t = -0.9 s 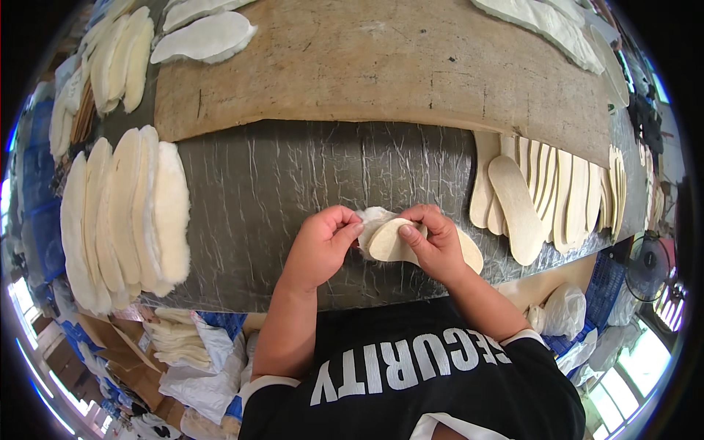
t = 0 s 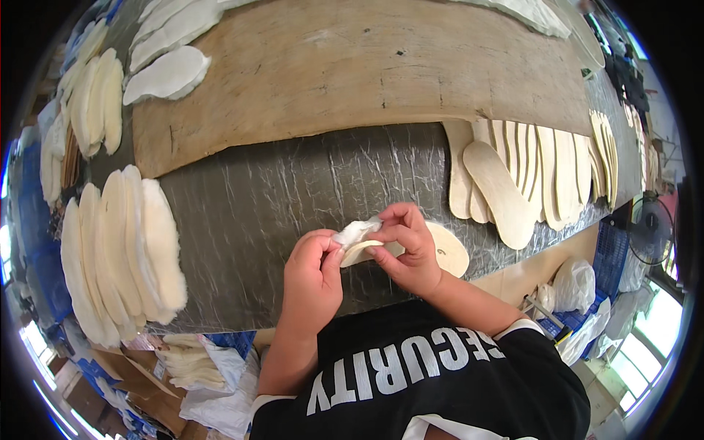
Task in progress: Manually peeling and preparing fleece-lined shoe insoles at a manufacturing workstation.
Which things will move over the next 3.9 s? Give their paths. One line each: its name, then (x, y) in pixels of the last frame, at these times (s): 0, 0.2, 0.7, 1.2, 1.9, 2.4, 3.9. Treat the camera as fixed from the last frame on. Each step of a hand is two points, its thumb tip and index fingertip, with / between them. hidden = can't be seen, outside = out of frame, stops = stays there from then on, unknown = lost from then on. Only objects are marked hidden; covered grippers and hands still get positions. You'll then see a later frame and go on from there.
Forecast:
cream fleece-lined insole: (403, 246) (399, 254) (399, 259) (411, 267) (413, 285) (424, 282) (477, 284)
left hand: (337, 252)/(336, 248) (333, 252)/(330, 249) (327, 250)/(327, 246) (351, 269)/(346, 256) (389, 267)/(378, 278) (423, 279)/(398, 256) (463, 284)/(461, 271)
right hand: (367, 252)/(370, 237) (367, 249)/(372, 223) (365, 259)/(363, 238) (377, 277)/(380, 260) (398, 295)/(406, 272) (410, 282)/(414, 267) (483, 256)/(474, 267)

